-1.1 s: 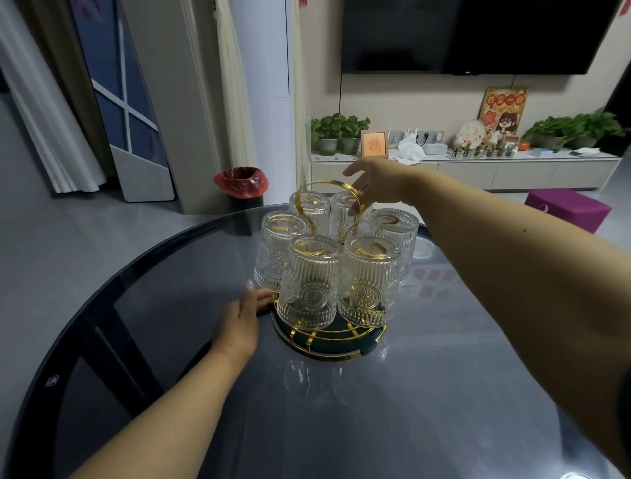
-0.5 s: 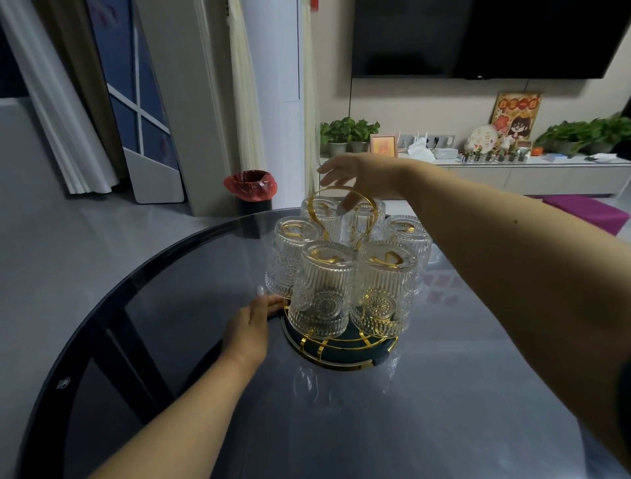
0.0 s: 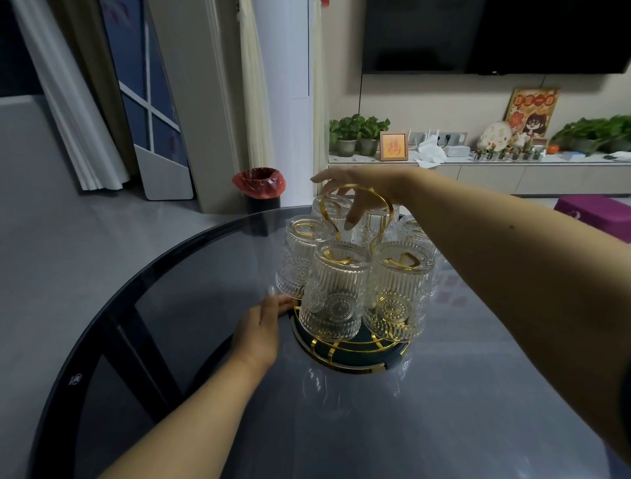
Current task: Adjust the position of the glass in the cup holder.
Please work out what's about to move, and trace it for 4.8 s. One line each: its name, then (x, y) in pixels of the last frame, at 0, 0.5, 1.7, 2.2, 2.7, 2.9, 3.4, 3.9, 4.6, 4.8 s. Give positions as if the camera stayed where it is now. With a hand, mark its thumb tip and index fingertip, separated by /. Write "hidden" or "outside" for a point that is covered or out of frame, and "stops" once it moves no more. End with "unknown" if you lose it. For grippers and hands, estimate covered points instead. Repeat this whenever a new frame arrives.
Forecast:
right hand: (342, 218)/(317, 184) (336, 221)/(314, 181) (316, 156)/(315, 152) (324, 214)/(329, 222) (307, 224)/(315, 204) (286, 237)/(305, 199) (287, 238)/(307, 199) (318, 241)/(341, 200) (305, 277)/(340, 214) (301, 280)/(334, 214)

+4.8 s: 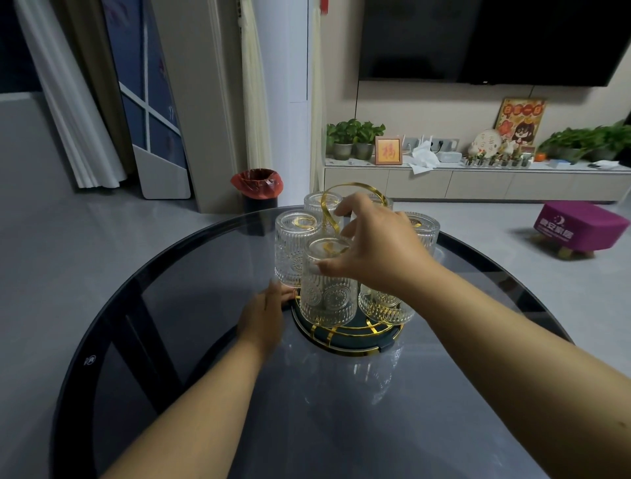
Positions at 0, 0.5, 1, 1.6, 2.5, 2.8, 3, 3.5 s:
ribbed clear glass: (385, 303) (385, 303) (385, 303) (396, 283) (404, 288) stops
right hand: (306, 266)/(335, 208) (306, 270)/(335, 209) (333, 244)/(363, 188) (382, 263)/(407, 222) (378, 268)/(417, 230) (378, 268)/(418, 230) (381, 266)/(421, 228) (386, 267)/(422, 234)

